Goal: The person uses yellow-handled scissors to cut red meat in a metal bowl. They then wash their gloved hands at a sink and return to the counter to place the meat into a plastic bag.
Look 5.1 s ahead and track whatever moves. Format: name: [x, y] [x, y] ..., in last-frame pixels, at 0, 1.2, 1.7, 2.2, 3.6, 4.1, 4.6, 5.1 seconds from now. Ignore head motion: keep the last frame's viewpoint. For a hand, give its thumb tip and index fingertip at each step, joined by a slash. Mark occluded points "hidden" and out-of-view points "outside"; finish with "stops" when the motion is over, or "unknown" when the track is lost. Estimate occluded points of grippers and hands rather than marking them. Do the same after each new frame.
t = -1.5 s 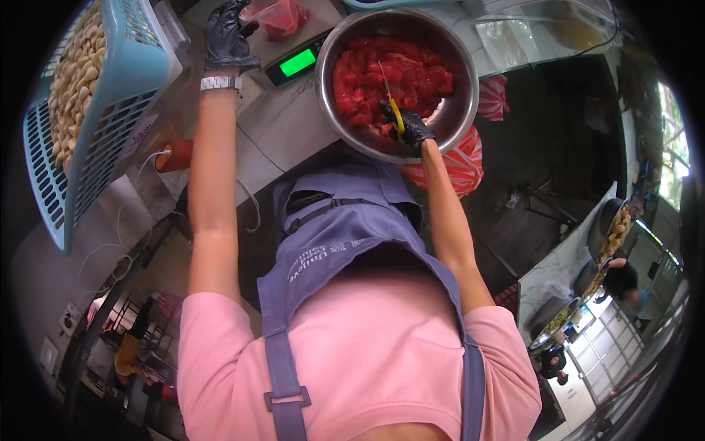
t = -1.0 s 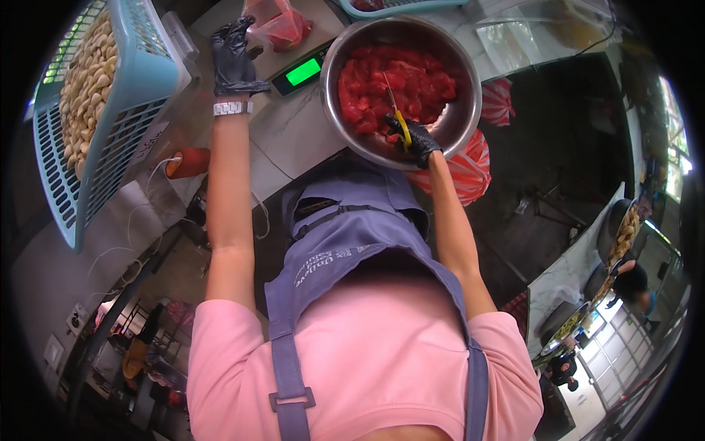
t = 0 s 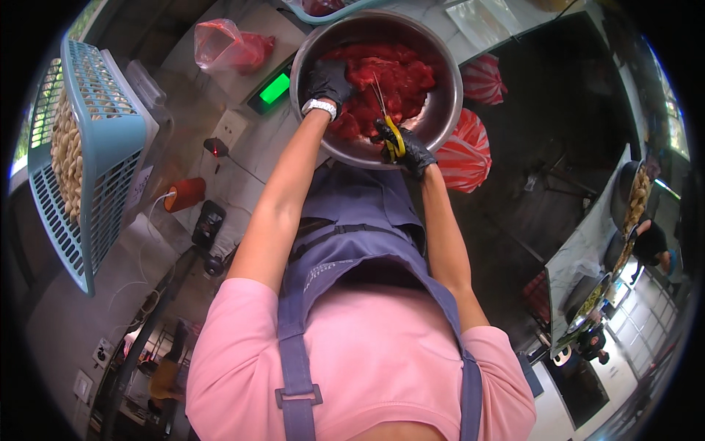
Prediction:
yellow-handled scissors: [387, 117] [416, 133] [431, 142] [415, 141] [369, 121] [367, 119] [367, 125] [366, 112]
left hand: [356, 87]/[347, 70] [378, 63]/[384, 49] [364, 65]/[370, 60] [321, 98]/[329, 76] [358, 89]/[358, 79] [355, 87]/[357, 75] stops
right hand: [381, 132]/[374, 126] [409, 149]/[400, 142] [426, 151]/[411, 153] [409, 156]/[399, 150] [374, 136]/[352, 130] [369, 137]/[351, 128] [359, 139]/[352, 142] [368, 133]/[351, 123]

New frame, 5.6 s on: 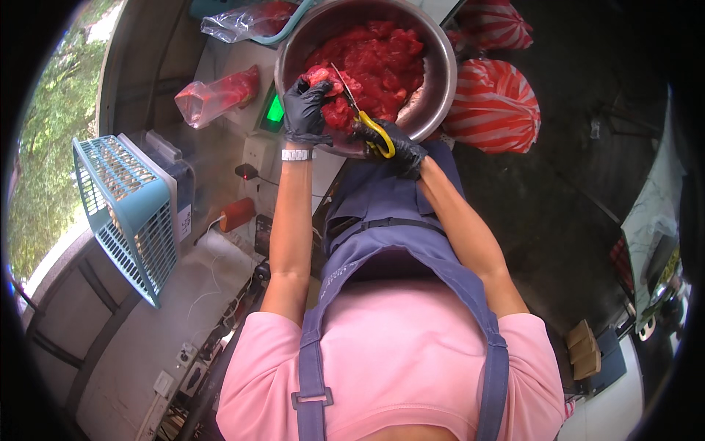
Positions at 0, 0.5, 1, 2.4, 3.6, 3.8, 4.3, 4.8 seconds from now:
fatty chunk of red meat: [328, 84] [329, 84] [330, 87] [325, 78] [313, 82] [319, 85] [315, 81] [326, 90]
left hand: [326, 83]/[326, 74] [326, 84]/[327, 74] [330, 89]/[332, 79] [331, 87]/[334, 80] [326, 92]/[324, 80] [334, 97]/[333, 85] [333, 93]/[331, 82] [339, 109]/[338, 98]
right hand: [362, 131]/[349, 125] [356, 137]/[353, 128] [366, 129]/[350, 130] [370, 128]/[359, 136] [348, 141]/[351, 140] [361, 133]/[345, 135] [355, 134]/[347, 137] [355, 132]/[348, 126]

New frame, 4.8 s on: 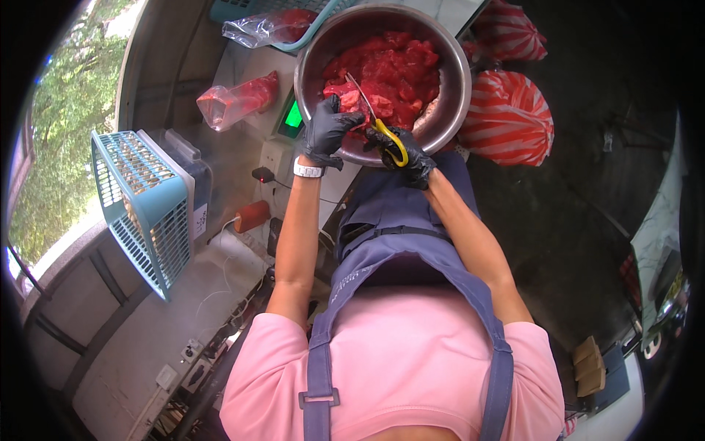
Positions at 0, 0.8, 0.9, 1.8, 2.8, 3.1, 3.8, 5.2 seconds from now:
yellow-handled scissors: [376, 120] [376, 107] [375, 107] [393, 103] [337, 128] stops
small piece of red meat: hidden hidden hidden hidden hidden hidden [252, 68] [244, 104]
left hand: [359, 116]/[357, 105] [360, 126]/[353, 114] [360, 121]/[352, 109] [336, 111]/[333, 93] [344, 108]/[334, 99] [294, 124]/[291, 119] [241, 149]/[246, 142] [236, 118]/[245, 121]
right hand: [372, 140]/[366, 134] [381, 115]/[384, 127] [378, 116]/[385, 128] [409, 110]/[419, 90] [380, 96]/[376, 89] [394, 88]/[392, 72] [229, 90]/[226, 79] [276, 61]/[276, 59]

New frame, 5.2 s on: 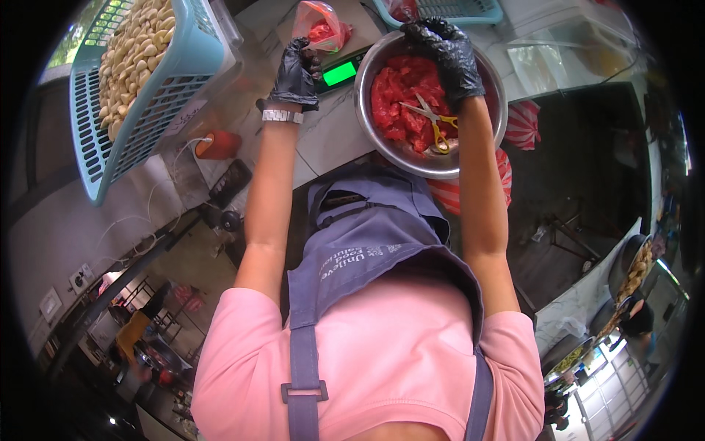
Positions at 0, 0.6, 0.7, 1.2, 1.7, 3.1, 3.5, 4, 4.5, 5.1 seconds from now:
yellow-handled scissors: [433, 118] [433, 118] [433, 118] [433, 118] [433, 118] [433, 118] [433, 118] [436, 118] [444, 124] [459, 141]
left hand: [301, 38]/[306, 47] [286, 18]/[291, 23] [291, 23]/[295, 30] [306, 37]/[303, 38] [304, 5]/[293, 11] [314, 11]/[295, 30] [316, 34]/[295, 65] [403, 120]/[389, 112] [421, 127]/[403, 110] [409, 101]/[401, 88]
right hand: [415, 31]/[408, 27] [432, 108]/[433, 106] [424, 80]/[427, 77] outside outside outside [412, 42]/[426, 38] [446, 135]/[453, 125] [448, 139]/[460, 130] [459, 167]/[454, 151]

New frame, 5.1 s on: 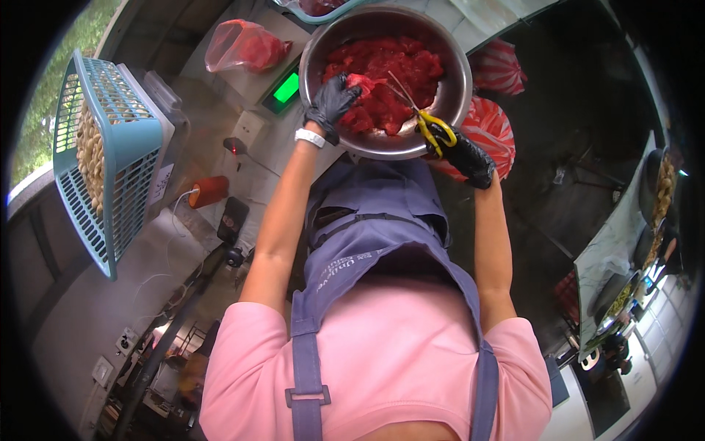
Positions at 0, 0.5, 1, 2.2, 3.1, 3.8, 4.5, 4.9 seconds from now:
yellow-handled scissors: [419, 112] [389, 123] [389, 118] [387, 107] [390, 110] [396, 102] [417, 99] [404, 113]
strip of red meat: [361, 86] [352, 90] [357, 90] [369, 100] [371, 105] [375, 107] [305, 69] [327, 61]
left hand: [361, 89]/[351, 78] [348, 87]/[338, 85] [350, 89]/[342, 88] [363, 96]/[359, 88] [363, 102]/[364, 93] [369, 107]/[367, 97] [292, 70]/[289, 56] [321, 55]/[320, 49]
right hand: [431, 139]/[422, 123] [396, 154]/[385, 139] [392, 151]/[383, 132] [385, 135]/[372, 124] [378, 138]/[369, 125] [386, 120]/[372, 119] [405, 108]/[394, 116] [399, 138]/[384, 130]

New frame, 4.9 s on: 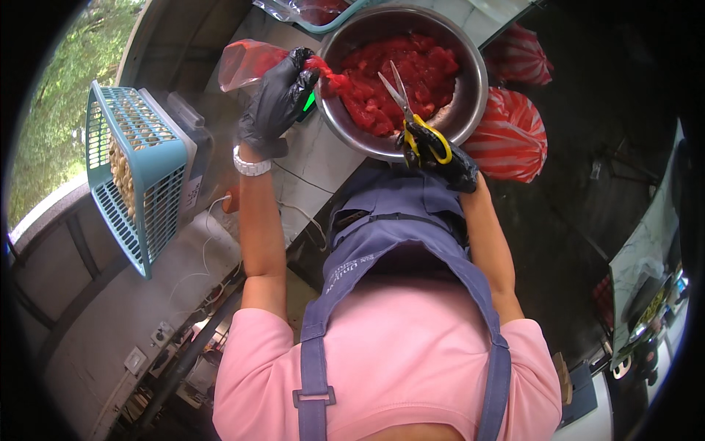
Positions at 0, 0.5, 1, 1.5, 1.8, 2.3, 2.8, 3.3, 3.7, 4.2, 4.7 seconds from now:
yellow-handled scissors: [410, 116] [395, 108] [407, 103] [429, 106] [433, 103] [432, 105] [430, 104] [431, 103] [424, 103] [447, 110] [460, 121]
strip of red meat: [326, 73] [369, 74] [386, 90] [246, 53] [221, 53] [218, 51] [221, 53] [236, 52] hidden hidden hidden
left hand: [317, 69]/[319, 61] [365, 77]/[362, 61] [383, 90]/[380, 71] [242, 62]/[241, 53] [213, 53]/[209, 52] [208, 50]/[201, 49] [219, 54]/[211, 48] [233, 52]/[223, 49] [215, 66]/[215, 56] [382, 106]/[379, 90] [408, 98]/[405, 91]
right hand: [414, 140]/[399, 133] [397, 147]/[388, 124] [403, 140]/[401, 113] [425, 131]/[419, 112] [429, 125]/[423, 106] [428, 122]/[420, 110] [431, 120]/[418, 117] [430, 123]/[420, 113] [421, 123]/[413, 109] [445, 130]/[437, 118] [462, 132]/[450, 139]

